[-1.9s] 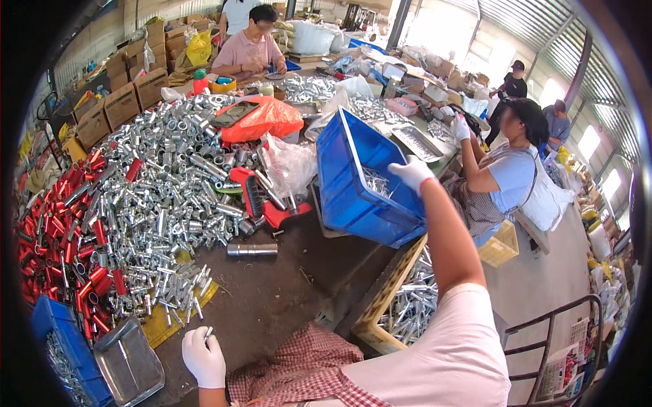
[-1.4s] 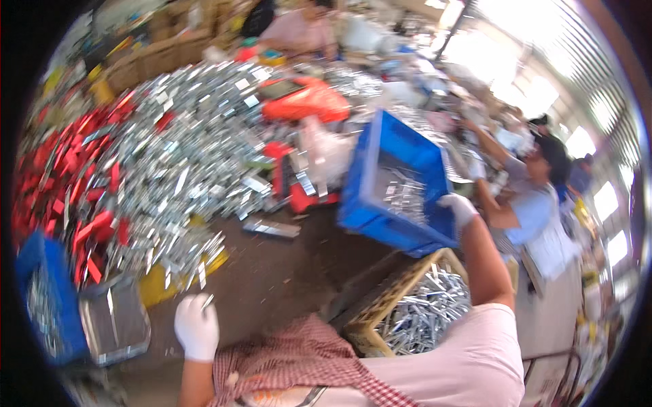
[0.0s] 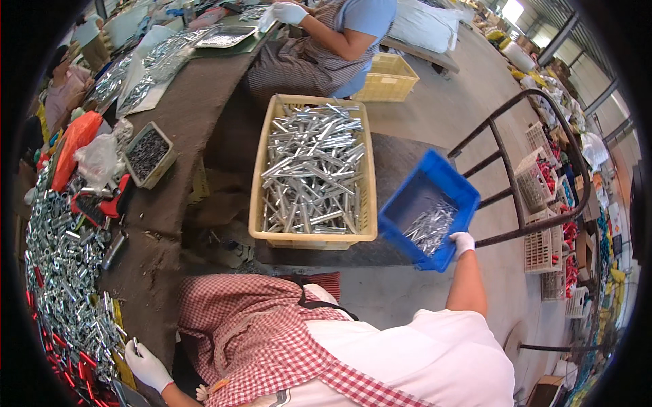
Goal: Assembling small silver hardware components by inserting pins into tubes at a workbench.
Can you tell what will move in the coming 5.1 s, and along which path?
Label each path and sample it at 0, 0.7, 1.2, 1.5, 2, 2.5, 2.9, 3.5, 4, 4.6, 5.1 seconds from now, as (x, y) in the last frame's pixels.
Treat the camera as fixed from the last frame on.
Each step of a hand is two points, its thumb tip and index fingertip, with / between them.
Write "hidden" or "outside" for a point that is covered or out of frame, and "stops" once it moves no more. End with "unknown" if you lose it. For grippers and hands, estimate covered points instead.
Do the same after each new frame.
blue plastic bin: (429, 212) (385, 230) (385, 230) (385, 230) (385, 230) (385, 230) (385, 230) (385, 230) (385, 230) hidden hidden
bunch of thin silver pins: hidden hidden hidden hidden (396, 221) (418, 205) (430, 212) (439, 193) (333, 110) (130, 244) (131, 267)
small silver tube: (135, 346) (125, 357) (137, 346) (136, 347) (139, 344) (135, 343) (140, 337) (141, 338) (142, 341) stops
left hand: (136, 344)/(131, 340) (127, 354)/(122, 352) (138, 348)/(135, 346) (139, 349)/(135, 348) (142, 350)/(138, 346) (135, 345)/(130, 340) (144, 341)/(140, 339) (145, 342)/(141, 340) stops
right hand: (449, 235)/(449, 233) (373, 237)/(402, 239) (379, 241)/(383, 235) (390, 227)/(389, 223) (398, 230)/(397, 227) (409, 215)/(411, 209) (419, 217)/(424, 207) (431, 188)/(430, 187) (322, 105)/(311, 95) (136, 249)/(131, 253) (134, 257)/(121, 260)

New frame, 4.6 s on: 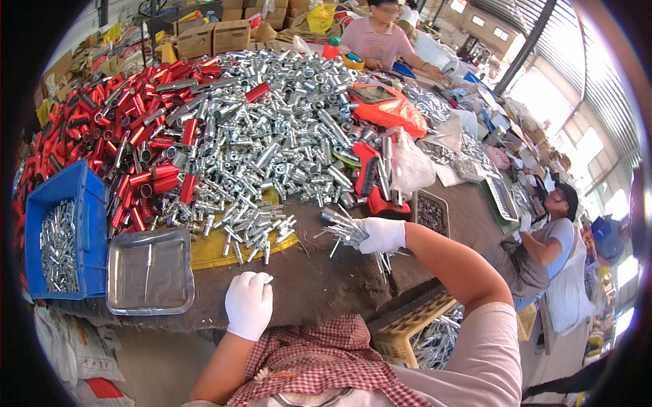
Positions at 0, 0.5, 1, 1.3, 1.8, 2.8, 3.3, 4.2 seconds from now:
bunch of thin silver pins: (354, 235) (327, 238) (330, 245) (351, 236) stops
small silver tube: (268, 280) (267, 278) (271, 281) (271, 278) (264, 282) (272, 285) (284, 293) (271, 288)
left hand: (266, 286)/(267, 279) (267, 285)/(267, 277) (271, 291)/(268, 282) (271, 286)/(267, 279) (263, 287)/(259, 281) (268, 289)/(264, 282) (282, 302)/(277, 290) (269, 293)/(267, 288)
right hand: (360, 250)/(347, 240) (343, 244)/(331, 227) (338, 254)/(331, 238) (302, 250)/(322, 246) (304, 242)/(303, 244) (303, 281)/(302, 280) (309, 290)/(311, 288) (429, 215)/(431, 207)

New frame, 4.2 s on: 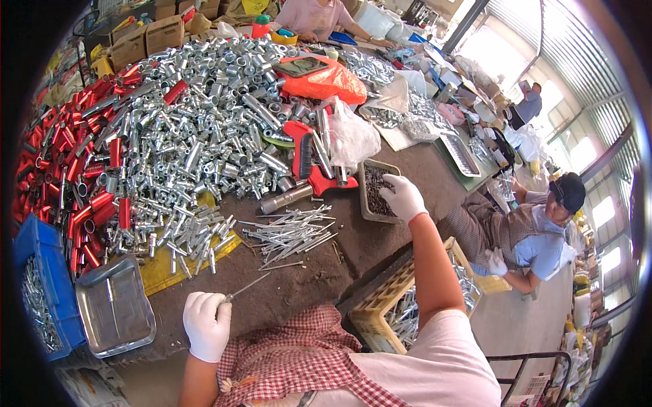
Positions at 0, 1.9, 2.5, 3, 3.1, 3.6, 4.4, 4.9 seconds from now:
thin silver pin: (251, 284) (250, 283) (250, 283) (250, 284) (250, 284) (247, 286) (237, 295) hidden
pinch of small dark springs: (383, 186) (237, 249) (230, 261) stops
right hand: (381, 188)/(382, 178) (247, 244)/(246, 242) (243, 238)/(234, 233) (250, 244)/(243, 241) (248, 241)/(240, 242) (250, 253)/(244, 254) (242, 298)/(238, 294) (238, 298)/(240, 295)

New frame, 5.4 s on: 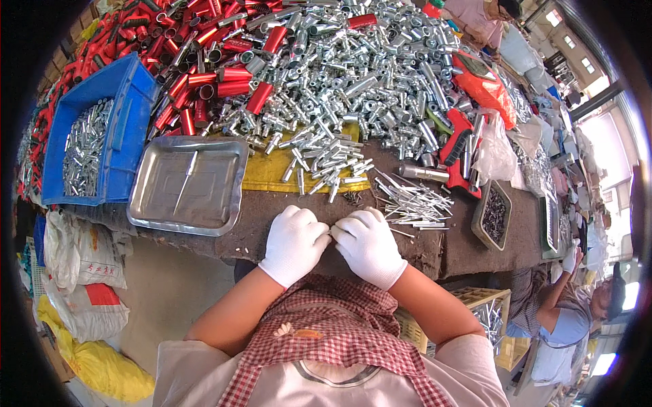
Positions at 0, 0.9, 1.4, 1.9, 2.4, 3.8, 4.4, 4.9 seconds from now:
small silver tube: (328, 232) (327, 233) (330, 233) (325, 236) (334, 227) (191, 169) (198, 167) (198, 167)
thin silver pin: hidden (355, 229) (342, 232) (359, 229) (358, 223) (184, 197) stops
thick steel cylinder tool: (424, 174) (417, 174) (367, 244) (356, 253) (419, 181) (421, 173) stops
left hand: (325, 237)/(325, 232) (323, 237)/(321, 234) (326, 238)/(322, 235) (322, 244)/(319, 237) (335, 237)/(327, 226) (197, 171)/(190, 177) (293, 169)/(283, 155) (289, 180)/(286, 177)
right hand: (339, 246)/(336, 234) (432, 185)/(429, 169) (364, 270)/(376, 230) (365, 273)/(369, 240) (424, 198)/(430, 175) (398, 227)/(397, 212) (386, 207)/(395, 204) (399, 193)/(401, 194)

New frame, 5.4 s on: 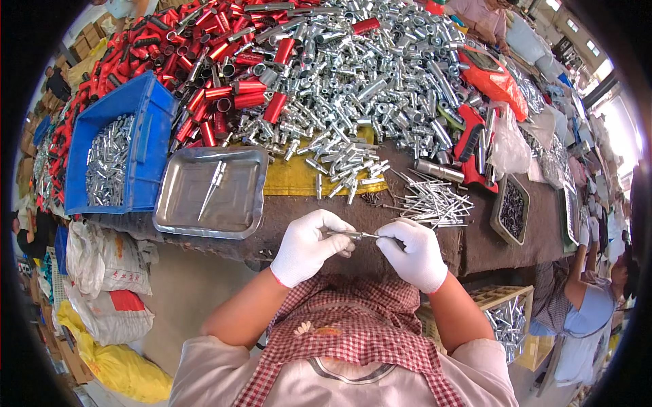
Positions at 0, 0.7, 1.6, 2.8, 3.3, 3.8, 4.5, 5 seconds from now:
small silver tube: (349, 235) (352, 245) (347, 239) (347, 239) (347, 239) (353, 237) (252, 187) (227, 176)
thin silver pin: (373, 236) (369, 246) (375, 237) (356, 239) (361, 237) (373, 234) (273, 209) (214, 200)
left hand: (346, 238)/(344, 230) (349, 254)/(350, 244) (345, 245)/(343, 238) (348, 246)/(346, 239) (347, 244)/(345, 239) (357, 246)/(353, 226) (261, 196)/(262, 184) (218, 177)/(212, 180)
right hand: (382, 240)/(380, 237) (373, 250)/(373, 246) (381, 193)/(386, 194) (359, 240)/(357, 237) (358, 242)/(361, 232) (386, 231)/(383, 222) (315, 247)/(310, 232) (393, 234)/(392, 221)

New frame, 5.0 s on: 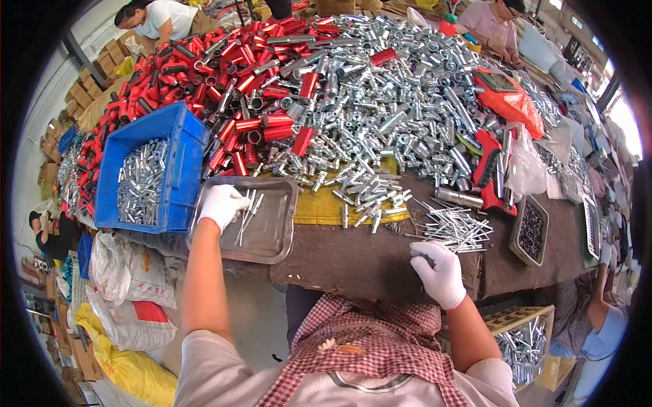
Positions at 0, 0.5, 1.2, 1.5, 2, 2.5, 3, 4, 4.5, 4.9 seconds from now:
small silver tube: hidden (333, 189) (369, 251) (374, 266) stops
thin silver pin: hidden hidden (395, 253) (388, 267) (388, 270) (397, 263) (390, 264) (379, 269) stops
left hand: (249, 202)/(243, 205) (343, 210)/(329, 196) (368, 264)/(364, 250) (368, 274)/(373, 258) (372, 277)/(372, 269) stops
right hand: (415, 260)/(415, 247) (442, 212)/(442, 201) (401, 256)/(402, 250) (391, 270)/(392, 266) (392, 275)/(392, 263) (405, 235)/(408, 234) (401, 261)/(398, 253) (381, 272)/(380, 266) stops

